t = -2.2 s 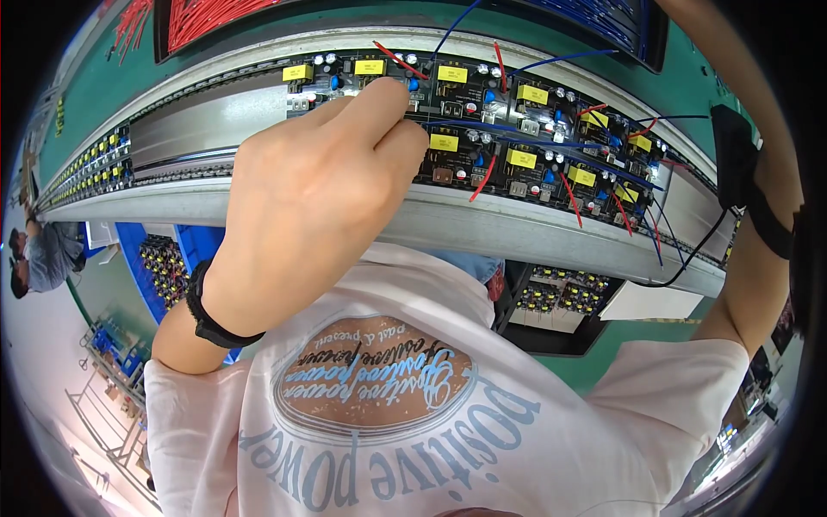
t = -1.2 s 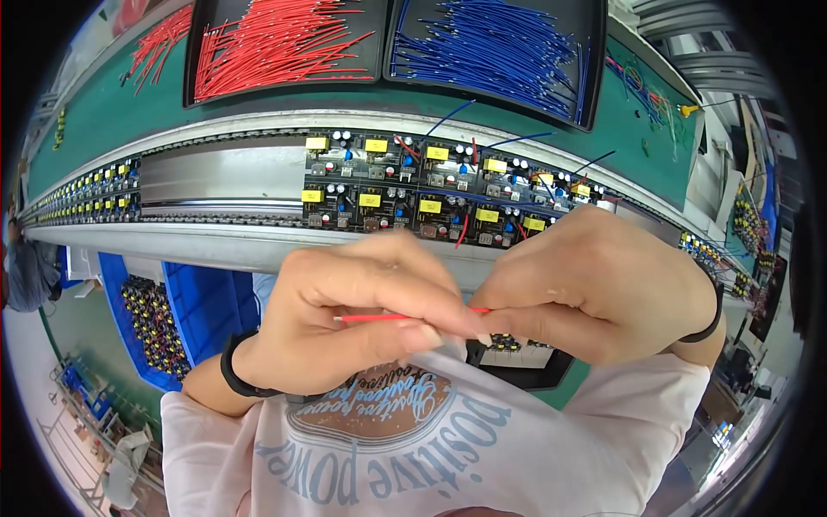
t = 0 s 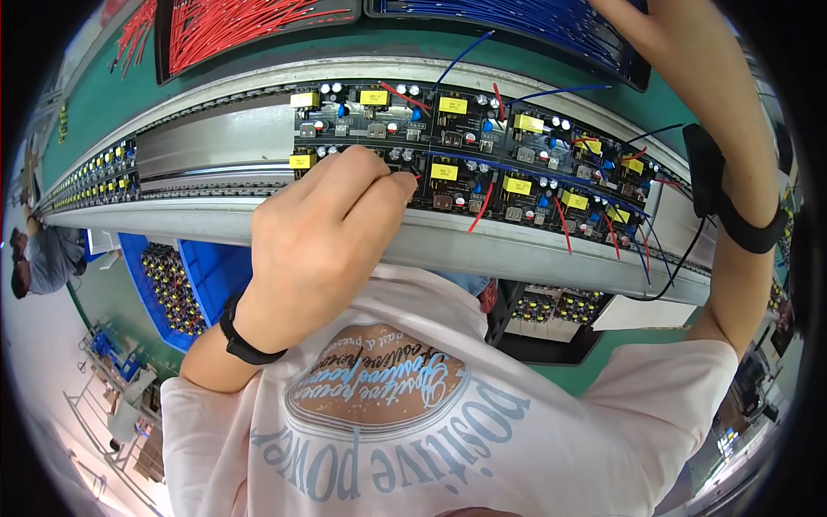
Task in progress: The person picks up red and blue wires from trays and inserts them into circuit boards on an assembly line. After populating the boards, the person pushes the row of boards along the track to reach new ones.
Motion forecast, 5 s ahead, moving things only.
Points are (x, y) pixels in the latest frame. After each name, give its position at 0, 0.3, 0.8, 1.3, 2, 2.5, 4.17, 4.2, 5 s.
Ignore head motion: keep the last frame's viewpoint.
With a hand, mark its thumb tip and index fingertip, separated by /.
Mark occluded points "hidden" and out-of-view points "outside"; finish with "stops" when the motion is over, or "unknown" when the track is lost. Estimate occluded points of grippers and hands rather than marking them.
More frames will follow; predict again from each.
blue wire: hidden hidden hidden hidden (408, 11) (406, 68) (415, 63) stops
left hand: (390, 201)/(400, 183) (394, 197)/(404, 182) (388, 201)/(401, 183) (404, 207)/(429, 173) outside outside (348, 123)/(347, 112) (346, 124)/(346, 113) (325, 82)/(340, 51)
right hand: outside outside (627, 3)/(632, 6) (625, 14)/outside outside (438, 48)/(428, 37) (521, 42)/(522, 16) (532, 36)/(534, 11) outside

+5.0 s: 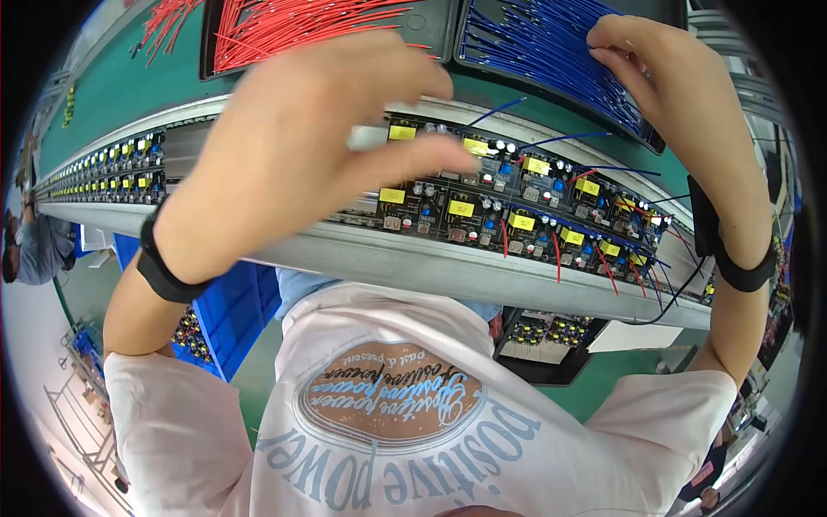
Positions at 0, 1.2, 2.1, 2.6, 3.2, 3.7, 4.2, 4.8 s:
red wire: hidden hidden (413, 200) hidden hidden hidden hidden (424, 186)
left hand: (416, 119)/(437, 94) (413, 11)/outside (369, 205)/(394, 187) (430, 220)/(444, 205) (421, 210)/(437, 193) (425, 204)/(433, 196) (401, 197)/(430, 179) (299, 168)/(316, 148)
right hand: (614, 64)/(616, 48) (521, 182)/(491, 155) (515, 191)/(493, 166) (579, 197)/(570, 165) (609, 343)/(626, 317) (497, 350)/(493, 333) (398, 285)/(388, 264) (392, 245)/(397, 218)

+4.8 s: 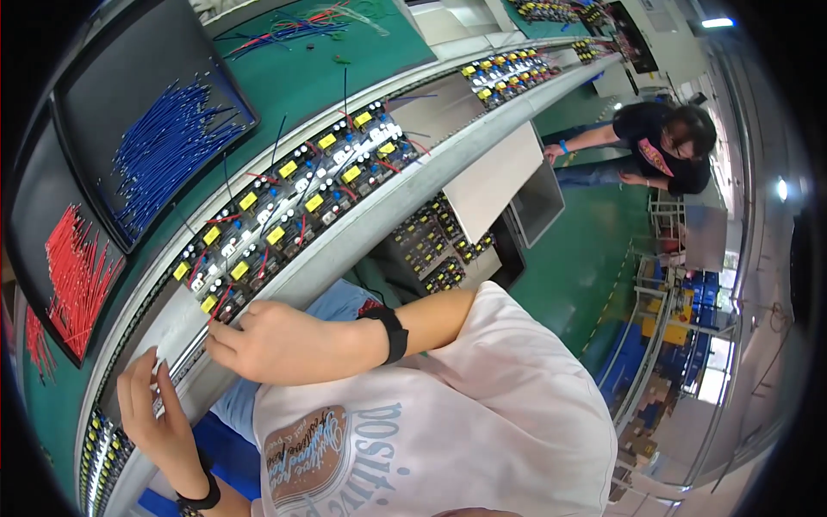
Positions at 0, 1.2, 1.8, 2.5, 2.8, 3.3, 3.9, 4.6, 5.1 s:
row of black circuit boards: (295, 200) (412, 111) (484, 77) hidden hidden hidden hidden hidden hidden
panel of black circuit boards: hidden (105, 454) (107, 437) (155, 366) (169, 351) stops
blue wire: hidden hidden hidden hidden hidden (155, 184) (185, 270) (179, 279) (164, 258)
left hand: (157, 369)/(151, 350) (157, 449)/(134, 455) (152, 438)/(115, 437) (212, 404)/(156, 381) (136, 373)/(112, 357) (78, 278)/(72, 266) (78, 301)/(75, 287) (134, 332)/(134, 322) (167, 320)/(159, 321)
right hand: (244, 356)/(228, 339) (379, 175)/(375, 167) (429, 131)/(428, 120) (177, 153)/(171, 143) (164, 144)/(160, 137) (146, 185)/(127, 192) (178, 262)/(166, 263) (188, 280)/(161, 283) (155, 156)/(155, 144)

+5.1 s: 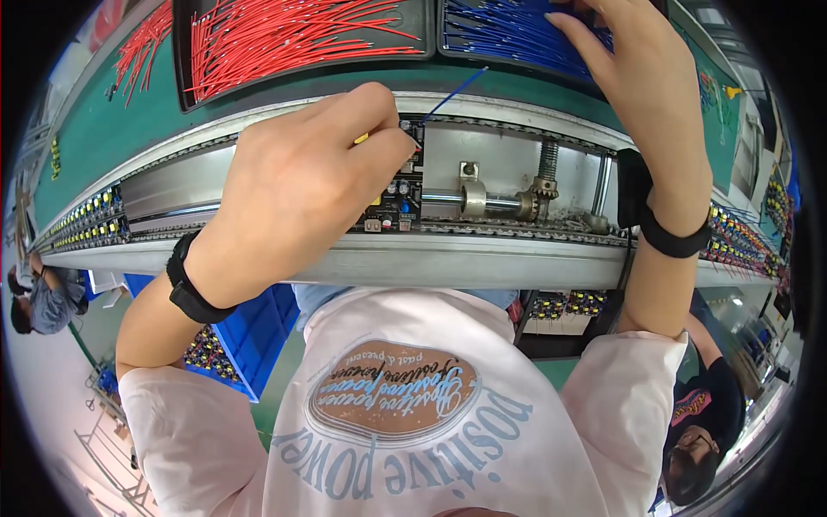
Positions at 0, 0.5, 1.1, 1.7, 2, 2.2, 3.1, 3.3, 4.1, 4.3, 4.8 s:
blue wire: hidden hidden (578, 43) (489, 160) (458, 182) (443, 185) (444, 190) (438, 196) (447, 201) stops
left hand: (390, 155)/(386, 150) (377, 153)/(375, 144) (388, 149)/(378, 144) (387, 147)/(401, 134) (374, 48)/(379, 30) (381, 49)/(380, 31) (354, 44)/(362, 22) (330, 169)/(340, 148) (384, 225)/(393, 210) (386, 224)/(397, 210) (396, 225)/(411, 209)
right hand: (573, 17)/(588, 11) (597, 22)/(602, 12) (612, 67)/(604, 56) (556, 154)/(556, 137) (514, 184)/(505, 171) (494, 194)/(480, 181) (492, 219)/(474, 194) (481, 231)/(462, 205) (560, 39)/(575, 37) (556, 41)/(569, 37) (565, 39)/(575, 39)

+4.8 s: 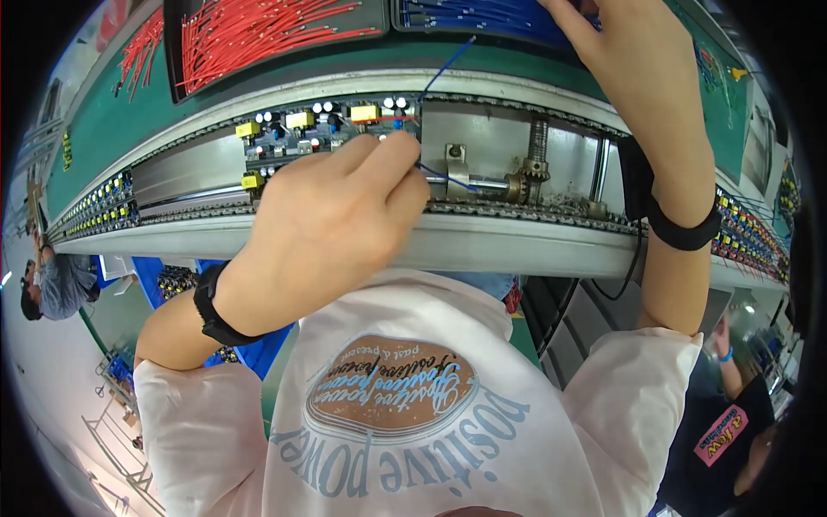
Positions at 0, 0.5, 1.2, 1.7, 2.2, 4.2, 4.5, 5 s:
blue wire: hidden outside outside (416, 98) (432, 101) (439, 86) stops
red wire: hidden hidden hidden hidden (353, 60) (392, 139) stops
left hand: (385, 206)/(400, 188) (389, 195)/(400, 170) outside outside (296, 75)/(301, 61) (376, 17)/outside outside (287, 180)/(286, 165)
right hand: (566, 0)/outside outside outside (432, 90)/(422, 81) (462, 102)/(458, 94) outside (518, 26)/(511, 6) (430, 141)/(415, 133)

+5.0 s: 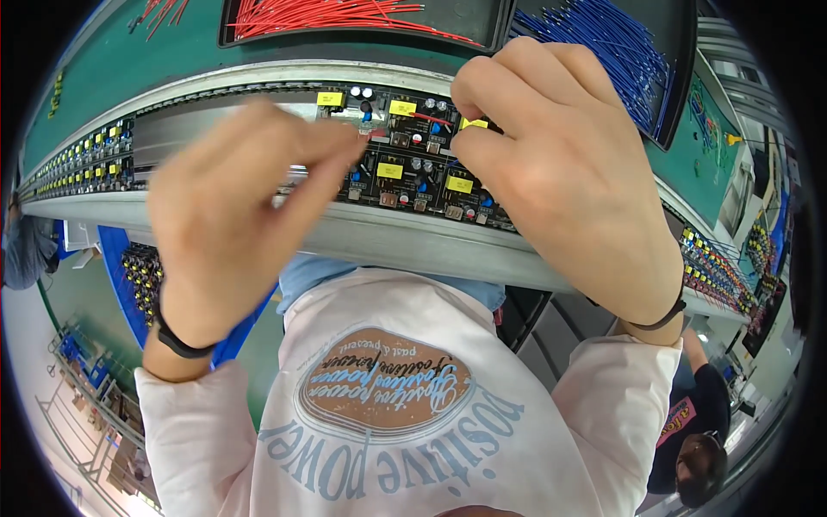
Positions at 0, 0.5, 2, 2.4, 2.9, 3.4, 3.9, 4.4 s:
red wire: (375, 133) (429, 188) hidden hidden (464, 202) stops
blue wire: hidden hidden hidden hidden hidden outside (433, 80) (435, 88)
red wire: hidden hidden hidden hidden hidden hidden outside (348, 39)
left hand: (324, 148)/(335, 129) (406, 202)/(413, 193) (396, 191)/(402, 180) (420, 187)/(430, 165) outside outside outside (313, 51)/(335, 37)
right hand: (480, 138)/(469, 127) (468, 137)/(458, 127) (505, 126)/(503, 106) (603, 58)/(609, 42) (608, 40)/(607, 24) outside (501, 80)/(497, 70) (497, 87)/(492, 71)

